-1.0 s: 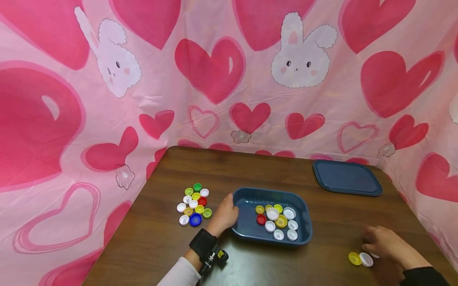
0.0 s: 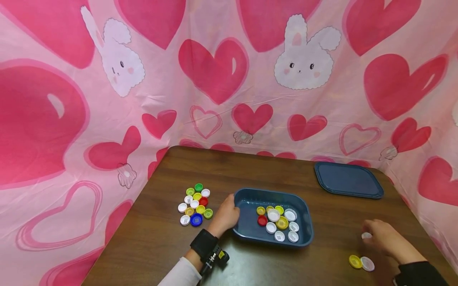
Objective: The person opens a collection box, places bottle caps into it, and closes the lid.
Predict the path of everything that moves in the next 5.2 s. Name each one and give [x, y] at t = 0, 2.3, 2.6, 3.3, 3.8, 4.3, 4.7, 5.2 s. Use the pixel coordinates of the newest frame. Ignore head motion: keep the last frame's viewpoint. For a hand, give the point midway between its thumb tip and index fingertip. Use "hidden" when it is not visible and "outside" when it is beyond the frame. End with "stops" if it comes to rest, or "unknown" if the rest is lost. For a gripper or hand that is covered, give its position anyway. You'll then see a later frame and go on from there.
yellow bottle cap: [356, 261] [356, 261] [356, 261] hidden hidden hidden [320, 219] [302, 215]
right hand: [361, 236] [329, 221] [341, 248] [346, 259] [347, 253] unknown

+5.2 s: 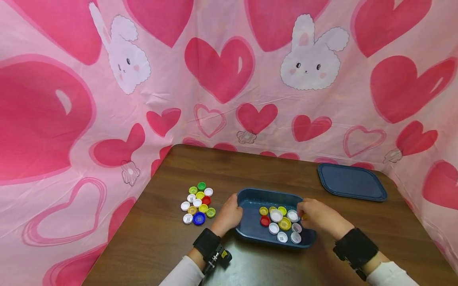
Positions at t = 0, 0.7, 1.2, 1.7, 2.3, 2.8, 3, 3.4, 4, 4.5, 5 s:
yellow bottle cap: [305, 216] hidden hidden [297, 227] stops
white bottle cap: [371, 267] [371, 267] [371, 267] [371, 267] [371, 267] [371, 267] [371, 267] [368, 263] [365, 255] [330, 223] [294, 227]
right hand: [299, 225] [286, 231] [287, 228] [312, 217] [344, 238] [354, 257] [356, 261] [360, 266] [360, 259] [325, 229] [288, 234]

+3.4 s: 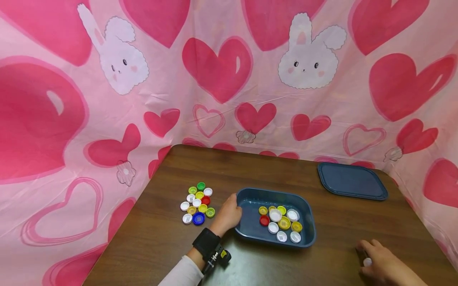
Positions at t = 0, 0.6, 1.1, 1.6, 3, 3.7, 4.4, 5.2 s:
white bottle cap: [368, 262] [364, 254] [329, 222] [293, 226] [286, 235] stops
right hand: [360, 265] [360, 258] [324, 228] [287, 233] [291, 215] [303, 211] [306, 215] [307, 217]

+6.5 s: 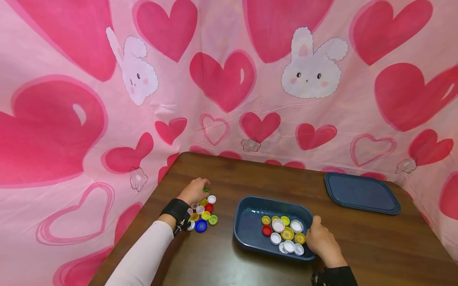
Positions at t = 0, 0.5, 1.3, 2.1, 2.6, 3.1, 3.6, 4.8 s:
green bottle cap: [207, 191] [207, 191] [208, 188] [245, 199] [258, 212] hidden hidden [254, 216]
left hand: [206, 192] [206, 195] [206, 193] [245, 204] [257, 219] [257, 221] [257, 217] [217, 200]

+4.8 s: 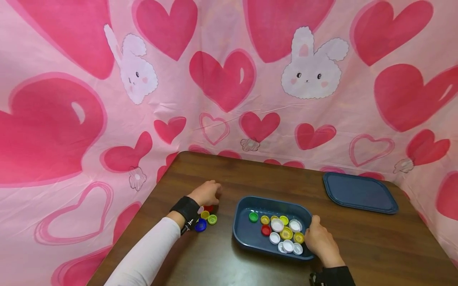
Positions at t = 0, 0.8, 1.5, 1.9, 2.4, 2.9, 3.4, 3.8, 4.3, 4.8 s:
white bottle cap: hidden [223, 193] [259, 214] [257, 219] [255, 226] stops
left hand: [216, 199] [222, 197] [257, 221] [258, 228] [257, 225] [224, 194] [203, 195] [198, 199] stops

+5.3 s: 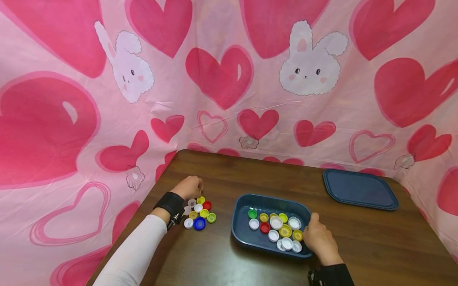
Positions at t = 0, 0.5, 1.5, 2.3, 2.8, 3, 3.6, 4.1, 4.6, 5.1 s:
lime green bottle cap: [200, 188] hidden hidden hidden [265, 239] stops
left hand: [197, 196] [219, 193] [268, 235] [270, 244] [256, 217] [241, 203] [197, 199] [194, 206] stops

